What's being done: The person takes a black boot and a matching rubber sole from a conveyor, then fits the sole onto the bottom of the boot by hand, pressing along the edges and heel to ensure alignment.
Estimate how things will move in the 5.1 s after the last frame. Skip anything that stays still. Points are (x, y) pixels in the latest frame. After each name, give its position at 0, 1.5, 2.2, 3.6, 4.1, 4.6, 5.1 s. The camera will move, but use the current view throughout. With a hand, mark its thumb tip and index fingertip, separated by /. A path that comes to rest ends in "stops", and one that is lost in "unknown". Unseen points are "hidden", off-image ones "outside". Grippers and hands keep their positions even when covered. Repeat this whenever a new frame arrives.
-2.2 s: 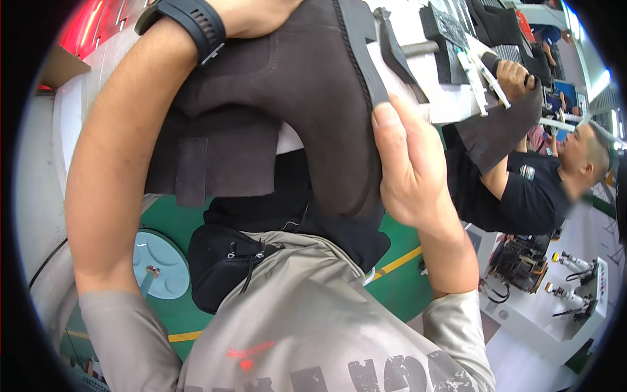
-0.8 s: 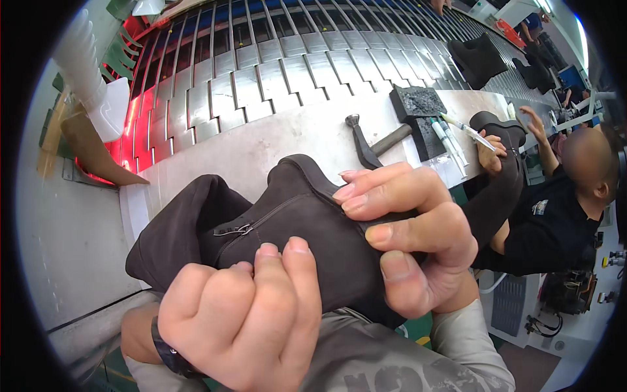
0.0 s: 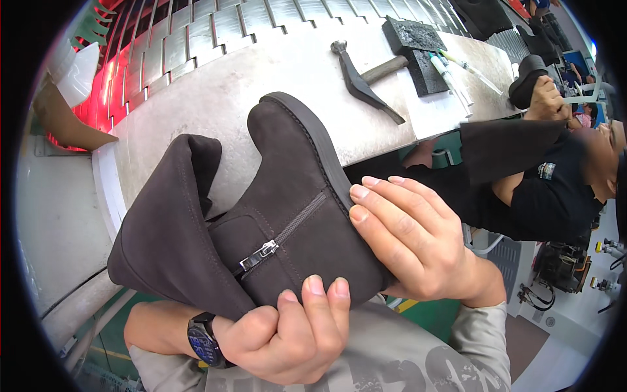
dark suede boot with attached sole: (269, 220) (304, 193) (298, 233) (304, 224) (337, 201) (332, 207) (305, 225)
left hand: (323, 288)/(328, 278) (386, 308)/(414, 293) (273, 178)/(286, 131) (267, 118)/(273, 105) (256, 40)/(293, 93) (281, 66)/(286, 99) (274, 126)/(275, 91)
right hand: (372, 256)/(364, 207) (317, 244)/(331, 188) (304, 245)/(297, 209) (291, 257)/(299, 198) (328, 271)/(340, 201) (339, 264)/(341, 184) (303, 259)/(311, 204)

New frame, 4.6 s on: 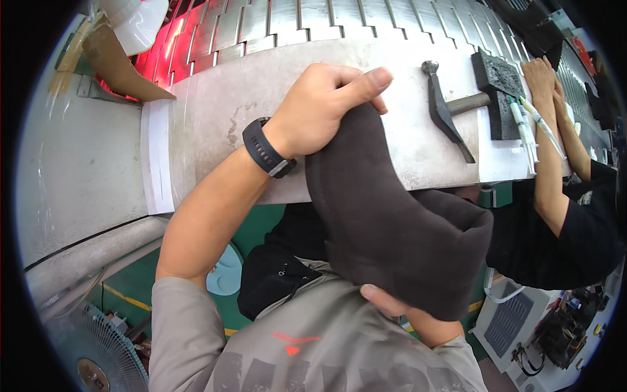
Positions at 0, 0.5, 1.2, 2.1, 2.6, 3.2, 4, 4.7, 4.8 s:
dark suede boot with attached sole: (392, 225) (357, 233) outside outside stops
left hand: (380, 74)/(372, 106) (358, 131)/(363, 95) (331, 94)/(335, 90) (339, 143)/(333, 132) (260, 154)/(251, 154) (254, 154)/(243, 153) (244, 154)/(237, 152) stops
right hand: (377, 278)/(406, 206) (341, 262)/(365, 213) (419, 20)/(414, 17) (352, 88)/(362, 68) (368, 83)/(374, 85) (357, 92)/(391, 119) (349, 99)/(381, 124) stops

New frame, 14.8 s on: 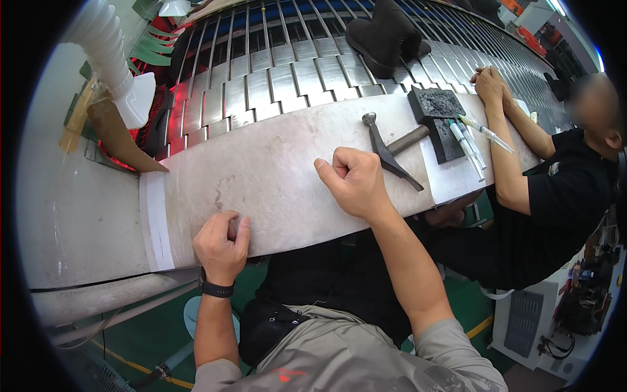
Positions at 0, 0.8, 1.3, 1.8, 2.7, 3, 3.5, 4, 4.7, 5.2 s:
black rubber sole: (158, 116) (158, 116) (158, 116) (158, 116) (158, 116) (158, 116) (158, 116) (155, 103) (307, 74) (307, 74)
tall black boot upper with white bottom: hidden hidden (176, 52) (176, 52) (176, 52) (176, 52) (176, 52) (176, 52) (176, 52) (163, 48)
left hand: (244, 217)/(236, 215) (244, 218)/(236, 216) (243, 218)/(236, 216) (245, 219)/(236, 217) (248, 219)/(240, 218) (248, 222)/(240, 220) (234, 135)/(223, 125) (153, 121)/(133, 121) (238, 54)/(215, 64) (171, 41)/(144, 49)
right hand: (319, 159)/(349, 176) (321, 162)/(347, 177) (321, 162)/(348, 177) (322, 162)/(348, 177) (325, 163)/(354, 177) (326, 169)/(356, 181) (335, 223)/(368, 219) (337, 253)/(368, 236) (321, 224)/(353, 226) (313, 225)/(349, 222)

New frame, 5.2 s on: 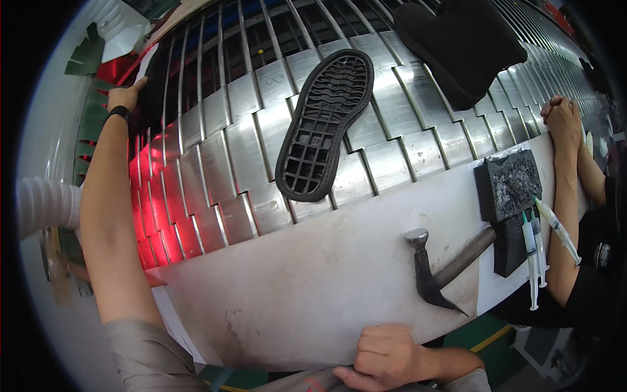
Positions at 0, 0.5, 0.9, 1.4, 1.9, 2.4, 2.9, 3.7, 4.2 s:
tall black boot upper with white bottom: (143, 86) (146, 66) (268, 125) (277, 128) stops
black rubber sole: hidden hidden hidden hidden hidden hidden (228, 137) (256, 305) (286, 251)
left hand: (149, 77)/(124, 91) (152, 62)/(129, 47) (321, 88)/(311, 40) (205, 175)/(183, 164) (142, 140)/(122, 160) (118, 174)/(116, 181) (223, 136)/(198, 107) (225, 325)/(217, 286) (218, 203)/(220, 183)
right hand: (337, 365)/(376, 366) (331, 363)/(367, 366) (334, 353)/(368, 357) (339, 346)/(373, 354) (343, 369)/(378, 369) outside/(366, 382) (320, 370)/(347, 380) (322, 346)/(354, 353) (326, 339)/(357, 351)

